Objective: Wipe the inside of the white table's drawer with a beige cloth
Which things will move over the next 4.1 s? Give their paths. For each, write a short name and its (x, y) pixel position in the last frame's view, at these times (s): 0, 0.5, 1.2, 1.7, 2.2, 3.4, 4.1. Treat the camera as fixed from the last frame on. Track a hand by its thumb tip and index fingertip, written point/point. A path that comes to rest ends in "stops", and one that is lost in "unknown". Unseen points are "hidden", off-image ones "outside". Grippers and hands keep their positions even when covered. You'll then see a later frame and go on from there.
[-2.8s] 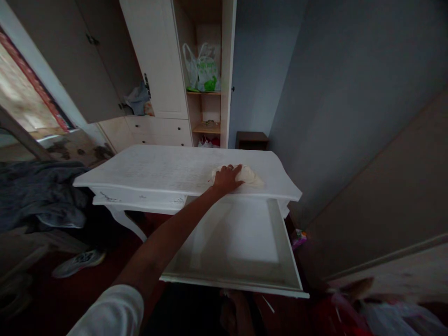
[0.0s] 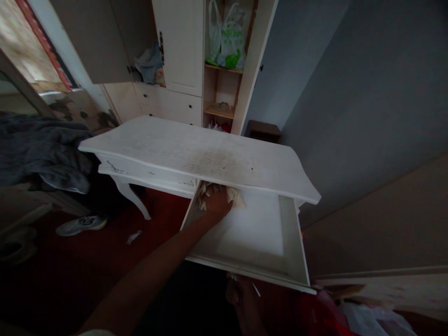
beige cloth: (220, 196) (216, 195) (265, 203) (270, 213) (277, 255) (273, 225) (266, 252)
white table drawer: (248, 233) (244, 230) (238, 227) (235, 228) (235, 225) stops
left hand: (231, 198)/(224, 186) (227, 186)/(222, 184) (280, 197)/(276, 195) (288, 214)/(283, 210) (316, 270)/(294, 254) (279, 212)/(282, 200) (283, 264)/(291, 261)

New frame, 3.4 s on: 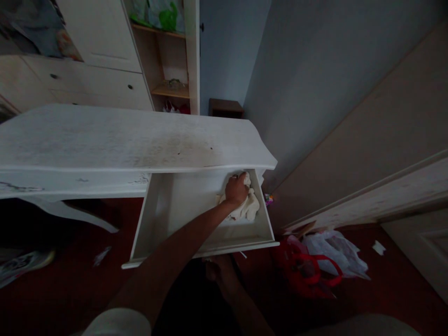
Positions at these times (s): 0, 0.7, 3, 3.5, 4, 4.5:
beige cloth: (241, 200) (237, 226) (184, 191) (218, 185) (226, 189) (231, 210)
left hand: (244, 186)/(245, 174) (252, 232)/(259, 226) (196, 182)/(194, 177) (234, 180)/(235, 172) (243, 194)/(247, 190) (247, 235)/(249, 241)

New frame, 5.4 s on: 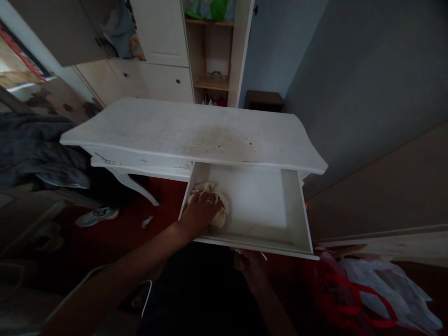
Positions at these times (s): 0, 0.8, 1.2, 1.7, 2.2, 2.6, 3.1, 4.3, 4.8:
beige cloth: (209, 205) (218, 179) (249, 187) (260, 204) (225, 216) (206, 190) (196, 203) (273, 240) (280, 209)
left hand: (208, 215)/(222, 203) (220, 177)/(226, 167) (252, 187)/(259, 174) (264, 207)/(277, 204) (226, 219)/(242, 216) (194, 191)/(218, 179) (188, 203)/(204, 183) (307, 253)/(296, 235) (304, 190)/(288, 191)

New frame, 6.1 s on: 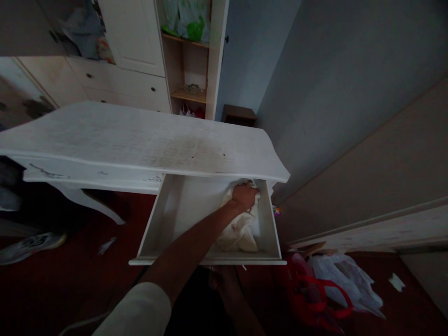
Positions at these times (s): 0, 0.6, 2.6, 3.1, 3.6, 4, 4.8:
beige cloth: (239, 218) (212, 230) (234, 213) (223, 237) (204, 146) (198, 115) (188, 145)
left hand: (253, 197)/(257, 194) (229, 235)/(237, 237) (246, 225)/(255, 217) (230, 240)/(237, 242) (206, 140)/(217, 133) (194, 114)/(197, 95) (146, 152)/(149, 146)

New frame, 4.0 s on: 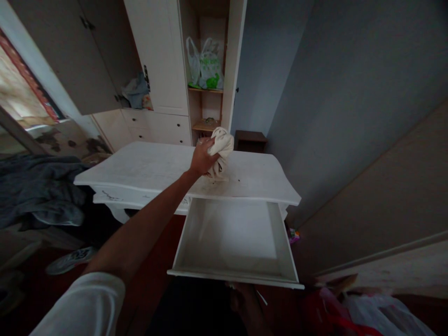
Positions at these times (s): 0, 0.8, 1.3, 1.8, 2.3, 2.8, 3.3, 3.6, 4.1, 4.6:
beige cloth: (220, 153) (211, 173) (211, 173) (211, 173) (211, 173) (211, 173) (211, 173) (206, 172) (204, 179) (215, 211)
white table drawer: (235, 240) (234, 236) (232, 237) (233, 233) (237, 214) (234, 207) stops
left hand: (217, 153)/(219, 139) (180, 180)/(181, 175) (183, 181)/(184, 179) (182, 181)/(184, 179) (182, 181)/(184, 180) (181, 181)/(184, 180) (179, 183)/(183, 183) (179, 188)/(183, 185) stops
right hand: (234, 279)/(228, 288) (234, 283)/(227, 287) (234, 279)/(227, 286) (233, 260)/(228, 267) (236, 222)/(233, 229) (233, 202)/(232, 210) (225, 206)/(232, 213) (202, 182)/(205, 156) (202, 187)/(201, 175) (218, 216)/(210, 208)

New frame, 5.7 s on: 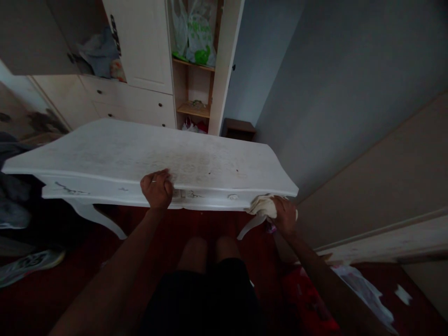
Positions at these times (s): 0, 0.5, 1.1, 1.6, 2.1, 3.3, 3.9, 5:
beige cloth: (269, 207) (234, 204) (207, 204) (201, 222) (259, 150) (256, 167) stops
white table drawer: (233, 199) (233, 199) (233, 199) (233, 199) (233, 199) (233, 199) (233, 197) (230, 223)
left hand: (166, 180)/(170, 174) (166, 180)/(170, 174) (166, 180)/(170, 173) (166, 180)/(170, 173) (165, 180)/(169, 172) (194, 199)/(199, 197) (232, 195)/(239, 198) (236, 253)/(240, 262)
right hand: (270, 210)/(269, 198) (236, 205)/(239, 193) (200, 204)/(194, 199) (197, 228)/(192, 215) (265, 152)/(272, 137) (282, 160)/(276, 164) stops

